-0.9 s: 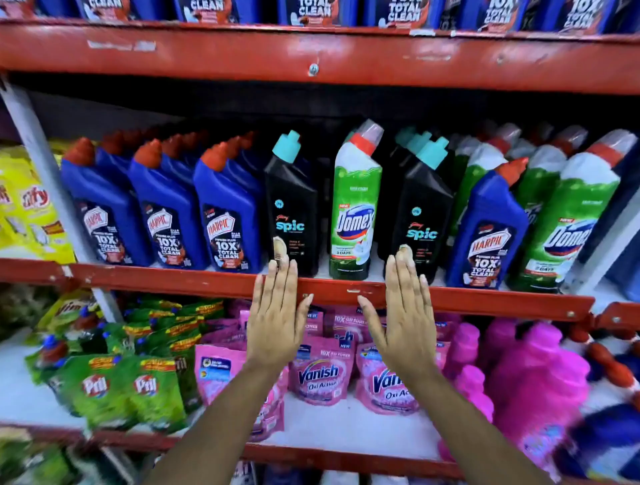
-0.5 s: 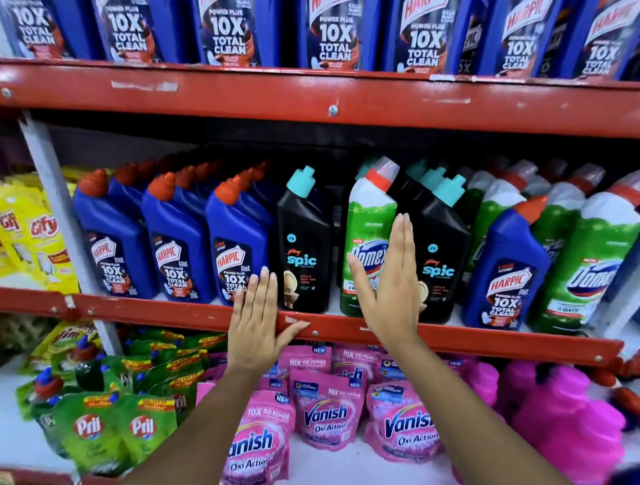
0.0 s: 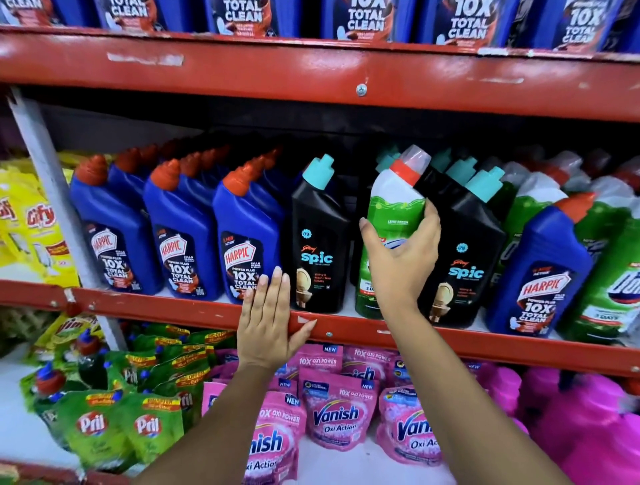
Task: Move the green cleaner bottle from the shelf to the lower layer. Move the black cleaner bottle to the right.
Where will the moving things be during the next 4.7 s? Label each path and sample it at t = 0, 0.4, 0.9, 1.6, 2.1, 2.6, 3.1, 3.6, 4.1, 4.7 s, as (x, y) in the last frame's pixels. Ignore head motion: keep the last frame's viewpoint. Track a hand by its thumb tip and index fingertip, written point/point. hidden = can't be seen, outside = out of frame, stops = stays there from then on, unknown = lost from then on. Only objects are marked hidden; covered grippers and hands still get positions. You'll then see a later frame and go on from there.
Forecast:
green Domex cleaner bottle: (392, 235) (420, 224) (411, 408) (403, 445) stops
black Spic cleaner bottle: (320, 242) (320, 242) (320, 242) (320, 242) (320, 242) (320, 242) (312, 237) (351, 234) (381, 248) (390, 246)
right hand: (365, 220)/(422, 201) (386, 225)/(458, 195) (385, 404)/(430, 354) (379, 443)/(420, 422) (402, 441)/(442, 399) (370, 305)/(409, 258) (286, 216)/(332, 183) (326, 195)/(360, 195) (362, 207)/(394, 213) (432, 295)/(480, 254)

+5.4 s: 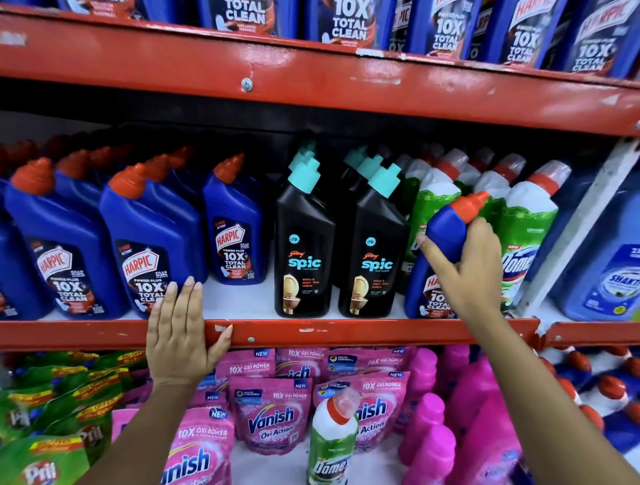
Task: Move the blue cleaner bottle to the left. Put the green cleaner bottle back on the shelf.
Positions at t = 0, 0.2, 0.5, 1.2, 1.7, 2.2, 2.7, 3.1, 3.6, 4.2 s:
green Domex cleaner bottle: (333, 443) (333, 443) (333, 443) (333, 443) (333, 443) (333, 443) (331, 443) (369, 388) (446, 248) (448, 241)
blue Harpic cleaner bottle: (442, 260) (436, 246) (360, 250) (217, 246) (214, 247) (225, 251) stops
right hand: (421, 236)/(456, 244) (413, 222)/(448, 227) (332, 218)/(373, 223) (188, 215)/(227, 215) (211, 247)/(240, 209) (313, 411)/(349, 367) (311, 444)/(349, 425) (344, 383)/(387, 362) (423, 217)/(469, 212) (426, 219)/(484, 209)

